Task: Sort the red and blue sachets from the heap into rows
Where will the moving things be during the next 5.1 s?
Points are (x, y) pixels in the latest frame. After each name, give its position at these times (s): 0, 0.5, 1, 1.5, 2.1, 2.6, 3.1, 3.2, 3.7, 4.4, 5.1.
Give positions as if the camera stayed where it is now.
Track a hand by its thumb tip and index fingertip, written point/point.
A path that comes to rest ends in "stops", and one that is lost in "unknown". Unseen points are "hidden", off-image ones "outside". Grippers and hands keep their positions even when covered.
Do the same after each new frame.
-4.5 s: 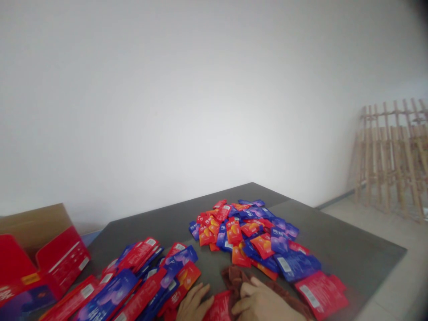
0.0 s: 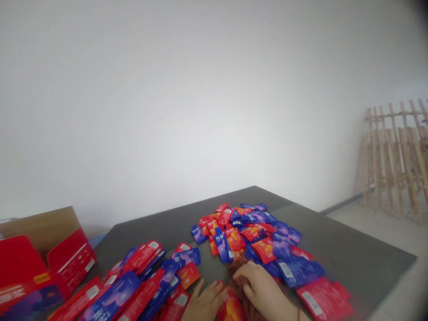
brown cloth: (241, 284) (242, 275) (253, 271) (242, 282) (234, 281) (240, 279) (254, 266) (256, 265) (247, 267) (250, 266) (261, 272)
red and orange sachet: (229, 309) (226, 308) (222, 307) (219, 307) (217, 311) (216, 314) (230, 301) (232, 300) (225, 305) (226, 300) (229, 306)
right hand: (247, 292)/(233, 289) (232, 317)/(226, 306) (245, 302)/(239, 297) outside outside (222, 319)/(223, 317) (247, 294)/(241, 291) (249, 294)/(243, 289) (233, 294)/(229, 293) (243, 290)/(239, 287) (251, 297)/(246, 297)

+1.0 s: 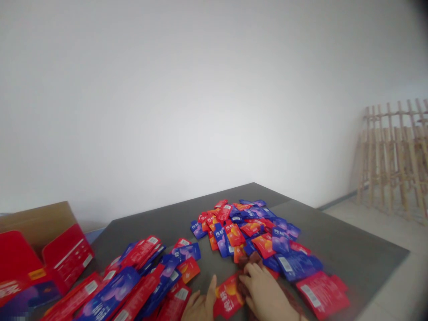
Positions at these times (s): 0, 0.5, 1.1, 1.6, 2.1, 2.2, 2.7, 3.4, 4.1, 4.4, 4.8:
brown cloth: (253, 266) (242, 277) (234, 275) (240, 274) (254, 261) (256, 260) (247, 262) (250, 261) (260, 267) (242, 274) (241, 279)
red and orange sachet: (222, 301) (219, 301) (217, 305) (216, 308) (230, 295) (232, 294) (225, 299) (226, 294) (229, 300) (217, 303) (218, 302)
right hand: (245, 296)/(239, 291) (222, 320)/(223, 315) (215, 320)/(217, 317) (222, 312)/(223, 311) (247, 288)/(241, 285) (249, 288)/(242, 284) (233, 288)/(229, 288) (243, 284)/(239, 282) (251, 291)/(246, 292) (226, 314)/(223, 309) outside

